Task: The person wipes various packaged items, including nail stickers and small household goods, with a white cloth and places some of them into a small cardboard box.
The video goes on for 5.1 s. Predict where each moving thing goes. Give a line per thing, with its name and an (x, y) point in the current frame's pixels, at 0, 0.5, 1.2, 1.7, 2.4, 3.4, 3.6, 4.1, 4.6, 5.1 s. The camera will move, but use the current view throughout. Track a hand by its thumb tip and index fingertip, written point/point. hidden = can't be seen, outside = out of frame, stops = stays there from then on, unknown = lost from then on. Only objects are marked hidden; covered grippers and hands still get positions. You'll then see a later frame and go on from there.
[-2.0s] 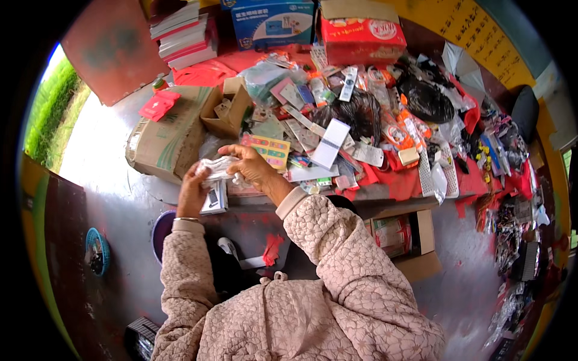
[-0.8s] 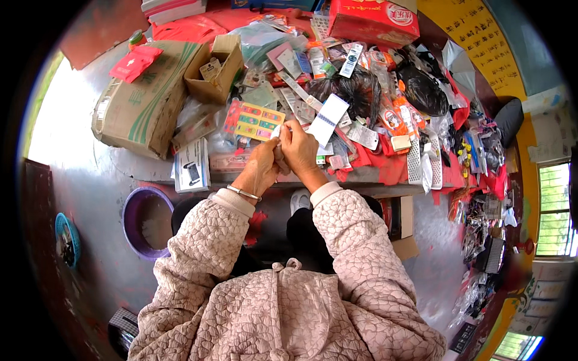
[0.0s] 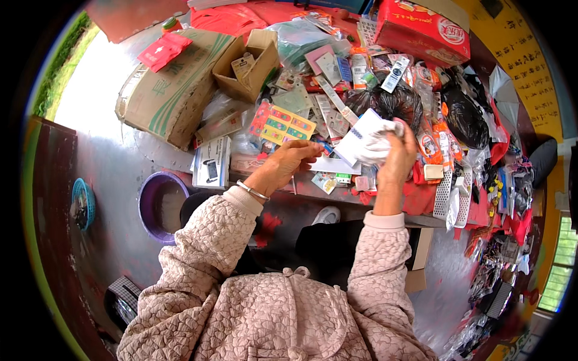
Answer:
white cloth: (377, 144) (344, 147) (296, 140) (347, 143) hidden (368, 184) (338, 189) (347, 177) (356, 165) (365, 152)
long white sleeve with pink end: (332, 165) (332, 165) (332, 165) (332, 165) (318, 163) (353, 158) (304, 171) (291, 192) stops
left hand: (317, 146)/(321, 144) (330, 163)/(335, 151) (287, 118)/(302, 119) (267, 104)/(253, 85) (276, 113)/(283, 109) stops
right hand: (385, 134)/(391, 119) (363, 139)/(363, 131) (299, 125)/(290, 126) (358, 133)/(355, 125) (331, 171)/(336, 157) (349, 161)/(350, 163) (321, 168)/(328, 169) (350, 162)/(355, 161) (369, 144)/(372, 144) (364, 127)/(362, 128)

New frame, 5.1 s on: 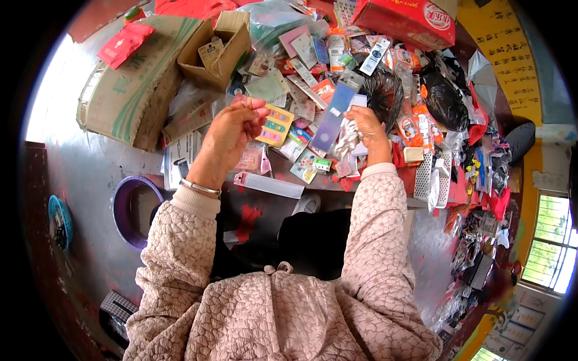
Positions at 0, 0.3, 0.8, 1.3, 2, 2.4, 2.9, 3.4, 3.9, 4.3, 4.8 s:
white cloth: (347, 140) (323, 146) (329, 140) (329, 137) (307, 103) (286, 113) (339, 129) (306, 135) (314, 96) (306, 126) (297, 163)
blue-purple card in clear packet: (332, 117) (298, 111) (270, 105) (272, 113) (271, 112) (261, 106) (257, 105) (272, 118) (255, 106) (221, 90) (243, 87)
clear plastic set square packet: hidden (309, 145) (303, 137) (310, 124) (295, 123) (297, 120) (298, 117) (279, 121) (291, 119) (249, 93) (278, 125)
left hand: (257, 108)/(263, 103) (290, 128)/(291, 122) (269, 116)/(273, 113) (280, 123)/(276, 120) (282, 127)/(279, 122) (274, 121)/(272, 116) (272, 116)/(271, 112) (264, 119)/(270, 120) (261, 123)/(260, 118) (234, 109)/(236, 105) (257, 108)/(254, 104)
right hand: (345, 113)/(342, 114) (312, 114)/(304, 113) (328, 107)/(317, 103) (334, 104)/(328, 99) (307, 99)/(310, 87) (281, 108)/(291, 98) (341, 103)/(335, 96) (308, 106)/(309, 102) (302, 94)/(314, 92) (245, 145)/(249, 135) (278, 130)/(278, 137)

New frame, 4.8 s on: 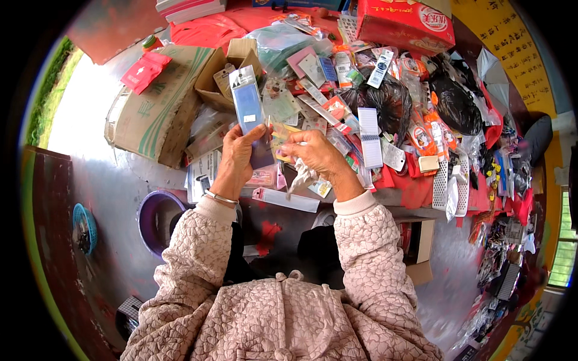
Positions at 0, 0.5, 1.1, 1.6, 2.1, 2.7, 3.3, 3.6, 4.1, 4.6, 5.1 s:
white cloth: (303, 175) (272, 140) (325, 128) (305, 154) (311, 132) (324, 186) (387, 220) (376, 264) (396, 262) (400, 140) (352, 121)
blue-purple card in clear packet: (248, 108) (248, 115) (247, 124) (251, 126) (259, 129) (259, 125) (240, 126) (241, 133) (260, 130) (236, 111) (308, 184)
clear plastic set square packet: (283, 141) (288, 131) (296, 119) (278, 146) (291, 145) (283, 166) (410, 192) (394, 247) hidden hidden hidden
left hand: (262, 127)/(260, 123) (265, 134)/(263, 130) (257, 123)/(261, 124) (264, 129)/(267, 128) (272, 133)/(273, 130) (269, 130)/(270, 126) (240, 123)/(246, 124) (242, 131)/(248, 133) (257, 138)/(261, 134) (233, 118)/(246, 102) (303, 195)/(321, 168)
right hand: (282, 145)/(283, 152) (261, 139)/(272, 133) (301, 129)/(306, 129) (300, 146)/(304, 138) (302, 131)/(314, 127) (297, 164)/(306, 172) (409, 203)/(402, 204) (396, 252)/(389, 250) (411, 248)/(408, 245) (439, 118)/(418, 114) (355, 120)/(364, 105)

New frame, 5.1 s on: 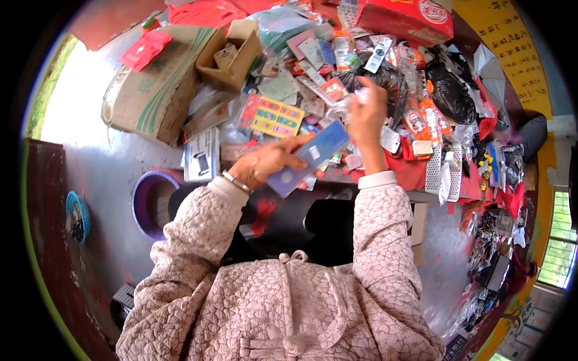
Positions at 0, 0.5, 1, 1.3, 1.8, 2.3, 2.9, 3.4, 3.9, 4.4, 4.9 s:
white cloth: (354, 99) (284, 133) (343, 132) (336, 138) (320, 134) (353, 144) (359, 116) (335, 142) (291, 166) (350, 139) (350, 143)
blue-purple card in clear packet: (312, 156) (288, 100) (294, 113) (307, 128) (311, 112) (326, 144) (311, 151) (300, 153) (297, 129) (315, 155) (326, 139)
left hand: (307, 166)/(324, 141) (280, 106)/(297, 112) (282, 102)/(301, 102) (295, 115)/(315, 120) (307, 152)/(310, 114) (307, 154)/(333, 149) (313, 167)/(318, 133) (305, 149)/(309, 127) (292, 127)/(301, 128) (314, 141)/(328, 138) (321, 161)/(314, 121)
right hand: (357, 98)/(366, 85) (278, 131)/(281, 116) (355, 99)/(341, 104) (330, 109)/(329, 111) (314, 116)/(317, 115) (361, 110)/(347, 99) (369, 91)/(368, 90) (339, 113)/(341, 114) (282, 158)/(287, 160) (358, 108)/(349, 112) (347, 116)/(348, 111)

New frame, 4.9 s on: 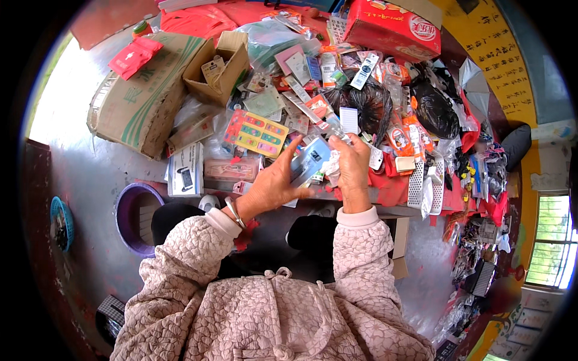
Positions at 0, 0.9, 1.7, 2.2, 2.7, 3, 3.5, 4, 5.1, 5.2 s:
white cloth: (333, 164) (282, 154) (362, 138) (264, 163) (295, 195) (282, 211) (282, 212) (284, 211) (281, 186) (285, 180)
blue-purple card in clear packet: (310, 161) (285, 140) (286, 164) (269, 127) (251, 121) (264, 126) (269, 128) (269, 128) (298, 136) (291, 148)
left hand: (304, 182)/(298, 142) (274, 143)/(294, 149) (272, 139)/(307, 143) (255, 124)/(283, 124) (229, 104)/(270, 89) (233, 107)/(283, 96) (233, 109)/(288, 100) (240, 113)/(288, 103) (270, 146)/(292, 153) (272, 149)/(293, 155)
right hand: (331, 138)/(332, 132) (282, 161)/(286, 146) (375, 117)/(376, 113) (253, 181)/(255, 167) (286, 179)/(288, 183) (273, 188)/(274, 193) (276, 191)/(276, 197) (275, 190)/(276, 195) (275, 159)/(277, 147) (287, 149)/(291, 137)

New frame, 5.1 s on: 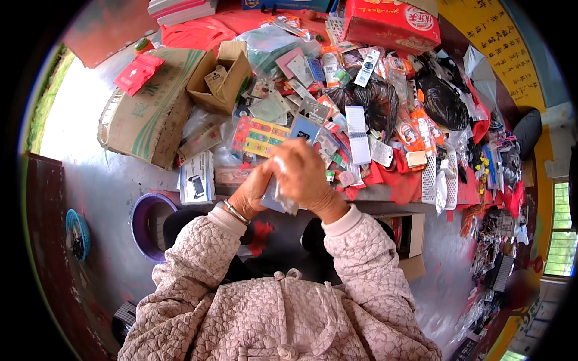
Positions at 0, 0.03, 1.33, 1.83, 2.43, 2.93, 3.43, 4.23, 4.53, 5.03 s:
white cloth: (284, 188) (288, 181) (284, 173) (408, 211) (385, 247) (387, 225) (389, 187) (327, 151) (329, 146) (300, 195)
blue-purple card in clear packet: (301, 137) (295, 150) (252, 134) (413, 181) (388, 231) hidden hidden hidden hidden hidden
yellow pack of colourful cartoon stickers: (261, 137) (261, 137) (261, 137) (261, 137) (261, 137) (261, 137) (261, 137) (306, 120) (309, 108) (268, 131)
left hand: (274, 150)/(296, 155) (276, 152)/(298, 156) (244, 126)/(263, 115) (332, 156)/(345, 142) (310, 178)/(313, 174) (288, 164)/(293, 162) (226, 130)/(225, 123) (207, 123)/(212, 113) (226, 117)/(234, 111) (246, 118)/(261, 112)
right hand: (278, 161)/(278, 150) (288, 151)/(291, 139) (289, 144)/(290, 155) (423, 187)/(415, 188) (395, 236)/(393, 238) (373, 228)/(376, 222) (388, 166)/(389, 172) (319, 125)/(326, 122) (326, 115)/(323, 112) (290, 153)/(286, 154)

